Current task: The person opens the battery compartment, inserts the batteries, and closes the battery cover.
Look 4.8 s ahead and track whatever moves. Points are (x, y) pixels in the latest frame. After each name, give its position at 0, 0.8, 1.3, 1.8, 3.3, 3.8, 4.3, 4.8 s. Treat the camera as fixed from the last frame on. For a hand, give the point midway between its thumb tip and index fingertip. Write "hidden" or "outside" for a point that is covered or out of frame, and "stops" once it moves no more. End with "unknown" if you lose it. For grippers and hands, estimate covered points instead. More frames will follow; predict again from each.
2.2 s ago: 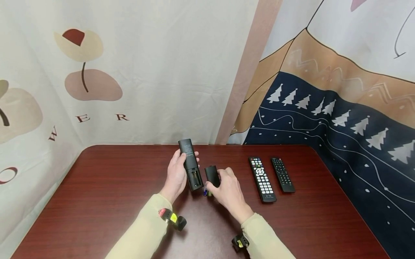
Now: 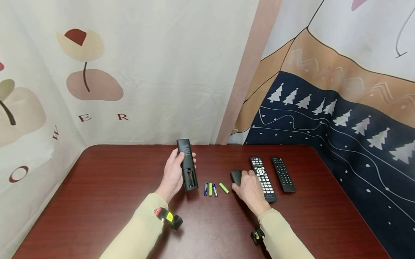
green battery: (224, 188) (224, 188) (224, 188) (224, 188) (223, 185) (220, 184) (218, 182) (214, 182)
right hand: (234, 180) (231, 178) (224, 179) (216, 183) (215, 185) (213, 184) (212, 182) (209, 182)

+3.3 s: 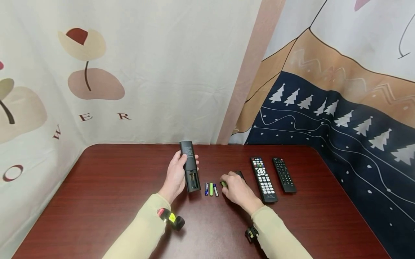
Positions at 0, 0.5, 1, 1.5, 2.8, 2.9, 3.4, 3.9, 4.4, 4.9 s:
black remote control with label on its back: (190, 166) (191, 167) (192, 167) (193, 168) (196, 169) (196, 169) (197, 170) stops
green battery: (224, 185) (221, 184) (219, 183) (216, 183) (208, 181) (207, 181) (205, 182) (204, 182) (202, 185) (201, 185)
left hand: (181, 151) (182, 152) (183, 152) (184, 153) (187, 154) (188, 154) (189, 155) stops
right hand: (216, 185) (214, 184) (213, 182) (210, 182) (201, 180) (201, 180) (199, 180) (197, 180) (196, 181) (194, 181)

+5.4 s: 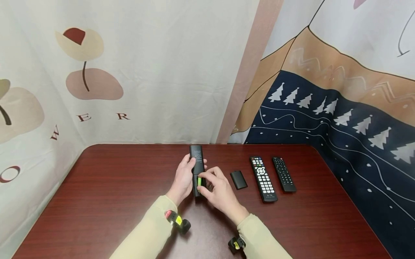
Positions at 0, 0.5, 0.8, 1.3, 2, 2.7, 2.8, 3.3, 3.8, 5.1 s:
right hand: (192, 183) (189, 187) (190, 186) (190, 187) (191, 187) (196, 186) (197, 187) (201, 189) stops

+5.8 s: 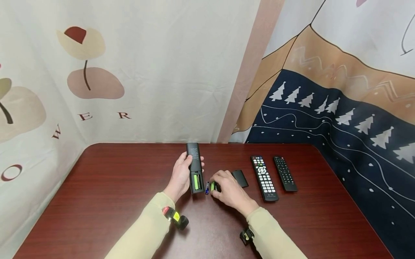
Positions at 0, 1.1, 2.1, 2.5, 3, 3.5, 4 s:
green battery: (213, 186) (208, 186) (203, 187) (202, 187) (203, 185) stops
right hand: (205, 188) (201, 185) (195, 188) stops

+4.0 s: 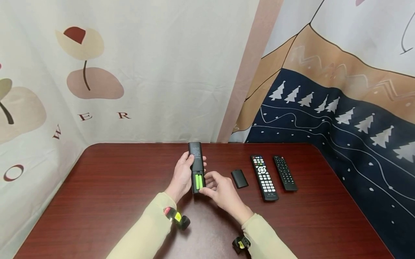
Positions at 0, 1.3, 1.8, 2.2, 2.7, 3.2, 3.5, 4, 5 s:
right hand: (196, 185) (199, 184) (203, 182) (207, 181) (212, 179) (216, 179) (220, 178) (223, 177) (227, 178)

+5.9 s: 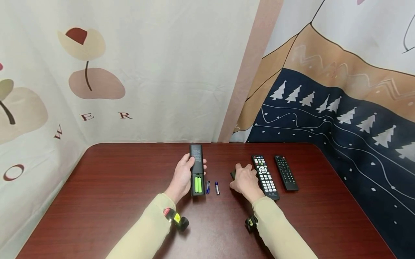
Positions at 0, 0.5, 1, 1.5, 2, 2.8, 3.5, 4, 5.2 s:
black battery cover: (235, 176) (235, 176) (235, 175) (233, 175) (230, 174) (225, 176) (219, 178) (215, 181) (210, 183)
right hand: (230, 176) (230, 176) (229, 176) (226, 175) (223, 174) (218, 176) (213, 178) (208, 181) (201, 183)

